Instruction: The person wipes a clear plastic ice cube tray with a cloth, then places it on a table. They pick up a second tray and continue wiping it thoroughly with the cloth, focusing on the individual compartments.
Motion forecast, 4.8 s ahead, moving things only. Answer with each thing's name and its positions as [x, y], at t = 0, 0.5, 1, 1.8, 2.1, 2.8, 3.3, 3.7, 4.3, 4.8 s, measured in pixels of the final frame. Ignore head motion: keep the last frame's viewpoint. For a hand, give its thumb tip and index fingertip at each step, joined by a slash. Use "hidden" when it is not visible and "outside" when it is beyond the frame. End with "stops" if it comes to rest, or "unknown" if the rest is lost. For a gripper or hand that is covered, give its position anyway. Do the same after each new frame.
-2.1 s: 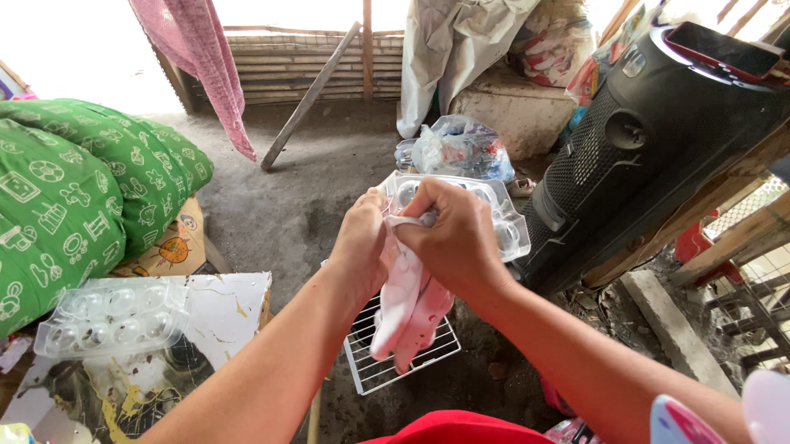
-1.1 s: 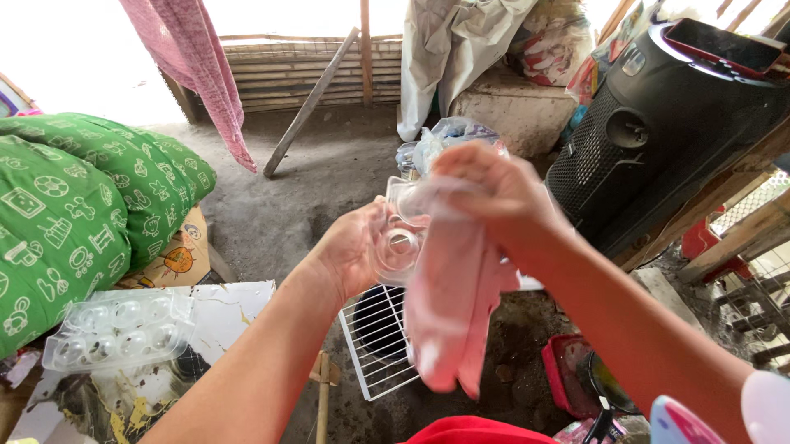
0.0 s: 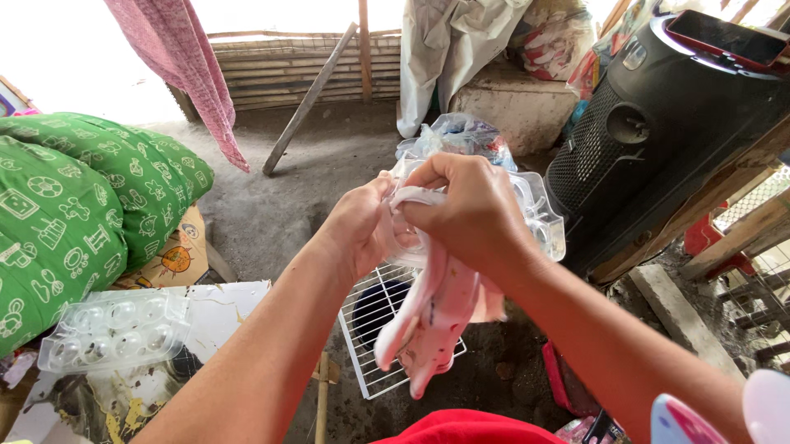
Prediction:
clear plastic tray with round compartments: [474, 218] [450, 210] [458, 203] [448, 182] [438, 165] [457, 201] [451, 186] [491, 168] [468, 160] [459, 170]
pale pink patterned cloth: [434, 294] [426, 287] [429, 292] [428, 278] [417, 254] [429, 271] [473, 231] [490, 259] [449, 269] [428, 265]
left hand: [386, 172]/[417, 185] [367, 175]/[406, 182] [374, 165]/[413, 168] [366, 147]/[395, 150] [359, 130]/[390, 129] [385, 148]/[424, 163] [381, 155]/[420, 155] [391, 134]/[426, 138] [376, 125]/[411, 127] [372, 141]/[401, 137]
right hand: [409, 212]/[418, 186] [396, 222]/[404, 203] [401, 206]/[409, 201] [404, 197]/[412, 185] [399, 173]/[413, 169] [405, 197]/[390, 188] [478, 113]/[460, 112] [421, 171]/[414, 161] [404, 168]/[417, 159] [403, 188]/[402, 171]

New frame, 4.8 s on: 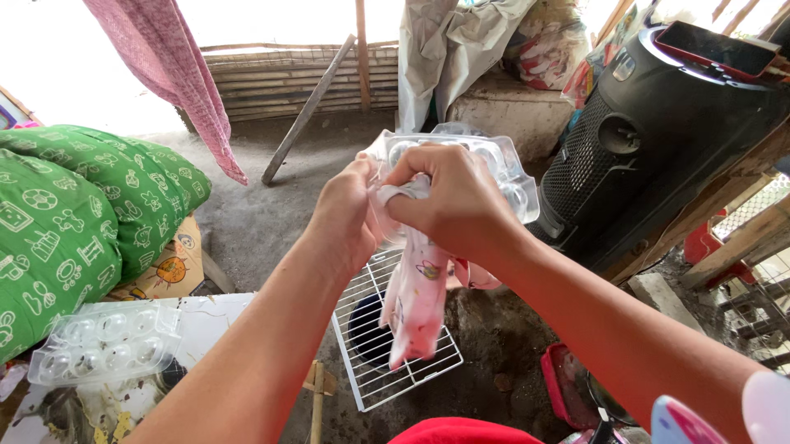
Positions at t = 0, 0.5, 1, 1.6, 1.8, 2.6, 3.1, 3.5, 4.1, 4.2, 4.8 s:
clear plastic tray with round compartments: [452, 185] [439, 171] [438, 192] [420, 149] [438, 138] [438, 155] [427, 177] [441, 201] [451, 210] [445, 214] [441, 215]
pale pink patterned cloth: [417, 281] [397, 260] [415, 299] [479, 247] [467, 268] [412, 310] [394, 310] [438, 339] [460, 313] [468, 314] [430, 340]
left hand: [365, 156]/[394, 151] [350, 141]/[386, 139] [354, 158]/[393, 159] [320, 143]/[361, 145] [326, 131]/[367, 127] [337, 144]/[371, 137] [337, 156]/[371, 160] [358, 174]/[387, 186] [366, 179]/[399, 190] [360, 180]/[398, 186] [361, 184]/[386, 206]
right hand: [393, 205]/[392, 188] [380, 184]/[374, 165] [390, 203]/[379, 193] [499, 135]/[490, 129] [431, 189]/[427, 176] [387, 211]/[400, 195] [404, 245]/[391, 227] [435, 267]/[418, 258] [498, 263]/[484, 251] [508, 257]/[499, 243] [452, 251]/[459, 250]

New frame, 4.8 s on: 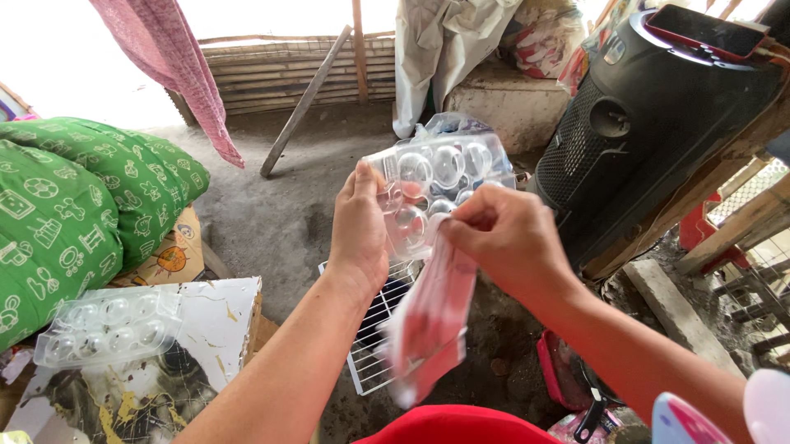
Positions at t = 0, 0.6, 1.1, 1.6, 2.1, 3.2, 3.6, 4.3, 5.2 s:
clear plastic tray with round compartments: [439, 191] [442, 179] [442, 161] [447, 163] [447, 195] [423, 177] [431, 186] [433, 212] [404, 190]
pale pink patterned cloth: [430, 311] [467, 275] [420, 296] [464, 281] [445, 312] [519, 212] [451, 273] [453, 304] [457, 266]
left hand: [361, 162]/[386, 183] [392, 131]/[418, 166] [376, 114]/[399, 150] [397, 122]/[412, 162] [410, 167]/[421, 196] [320, 178]/[364, 172] [329, 179]/[368, 173] [353, 189]/[388, 186] [308, 184]/[341, 186]
right hand: [450, 225]/[457, 224] [450, 196]/[457, 196] [448, 201]/[455, 197] [447, 199]/[455, 198] [451, 213]/[458, 218] [611, 60]/[608, 58] [459, 202]/[455, 179] [443, 190]/[449, 185] [475, 223]/[471, 205]

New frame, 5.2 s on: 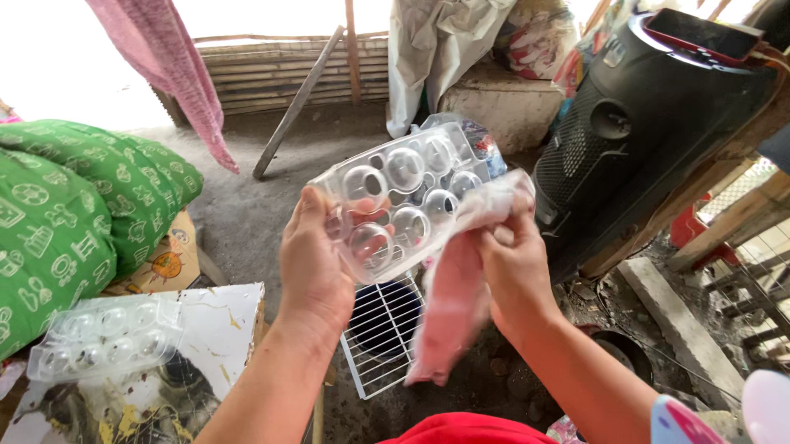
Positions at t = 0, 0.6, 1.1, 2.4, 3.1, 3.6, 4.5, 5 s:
clear plastic tray with round compartments: [405, 197] [415, 203] [412, 204] [406, 217] [410, 231] [406, 222] [395, 244] [422, 227]
pale pink patterned cloth: [459, 271] [463, 290] [460, 271] [410, 279] [476, 271] [453, 246] [427, 251] [482, 284]
left hand: [306, 193]/[340, 195] [330, 175]/[358, 212] [310, 177]/[342, 199] [313, 209]/[344, 218] [325, 197]/[353, 221] [319, 187]/[357, 204] [338, 200]/[369, 215] [322, 191]/[354, 211]
right hand: [475, 228]/[471, 210] [470, 211]/[462, 209] [490, 203]/[479, 208] [403, 314]/[378, 263] [469, 208]/[471, 202] [435, 216]/[441, 183] [448, 230]/[426, 194] [498, 199]/[492, 174]

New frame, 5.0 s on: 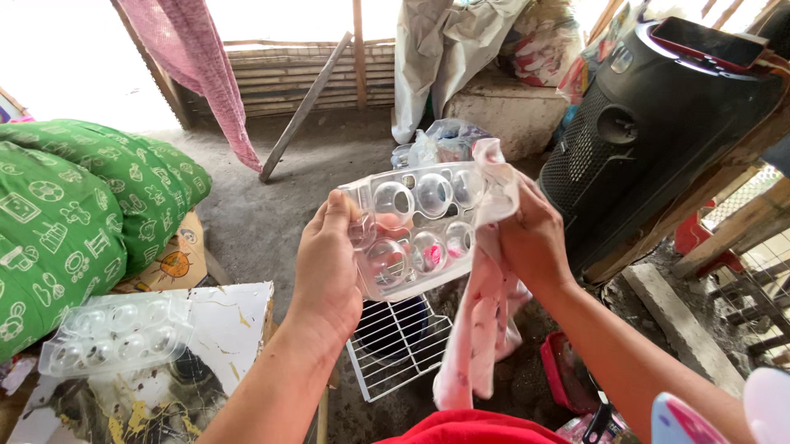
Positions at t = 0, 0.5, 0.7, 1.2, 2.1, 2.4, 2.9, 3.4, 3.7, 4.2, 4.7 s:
clear plastic tray with round compartments: [428, 227] [433, 220] [442, 207] [414, 237] [420, 257] [424, 266] [431, 259] [431, 266] [425, 248] [432, 212] [431, 231]
pale pink patterned cloth: [486, 284] [499, 271] [528, 246] [473, 275] [454, 194] [436, 236] [460, 236] [434, 254] [469, 248] [421, 286] [463, 309]
left hand: [332, 190]/[363, 209] [330, 210]/[360, 223] [325, 212]/[358, 228] [395, 175]/[429, 191] [404, 245]/[402, 173] [404, 262]/[414, 192] [418, 256]/[420, 195] [412, 274]/[430, 205] [399, 218]/[409, 194] [412, 201]/[417, 168] [405, 200]/[426, 180]
right hand: [503, 200]/[496, 175] [524, 175]/[509, 175] [532, 147]/[520, 148] [492, 226]/[484, 226] [426, 215]/[419, 205] [443, 223]/[431, 206] [441, 215]/[442, 233] [441, 223]/[425, 224] [458, 200]/[443, 219] [424, 222]/[408, 243] [432, 232]/[409, 224]

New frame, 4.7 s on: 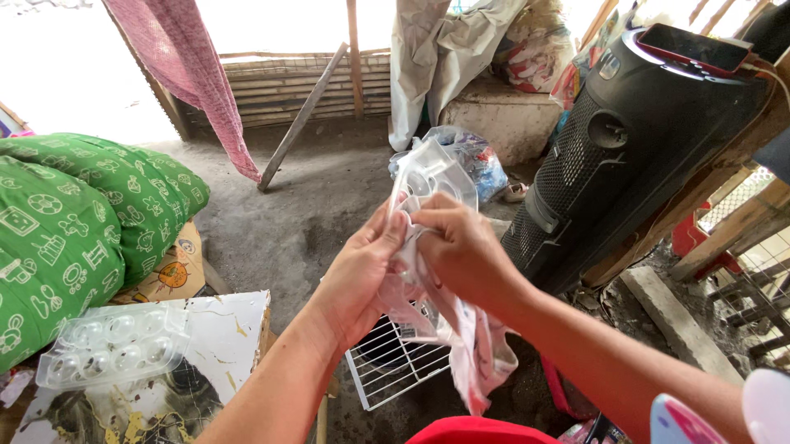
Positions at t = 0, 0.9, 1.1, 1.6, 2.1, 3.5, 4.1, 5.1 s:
clear plastic tray with round compartments: [426, 237] [422, 222] [413, 205] [421, 209] [416, 210] [486, 186] [464, 174] [412, 188]
pale pink patterned cloth: [459, 314] [480, 216] [412, 254] [424, 260] [428, 292] [549, 270] [493, 281] [434, 265]
left hand: [400, 207]/[421, 187] [377, 196]/[395, 170] [386, 184]/[395, 151] [403, 192]/[409, 165] [410, 189]/[407, 149] [464, 153]/[468, 137] [446, 147]/[446, 136] [414, 183]/[389, 158]
right hand: [428, 238]/[405, 230] [473, 219]/[461, 215] [438, 282]/[431, 261] [424, 260]/[427, 243] [440, 279]/[440, 268] [552, 211]/[551, 201] [484, 228]/[469, 227] [452, 248]/[451, 231]

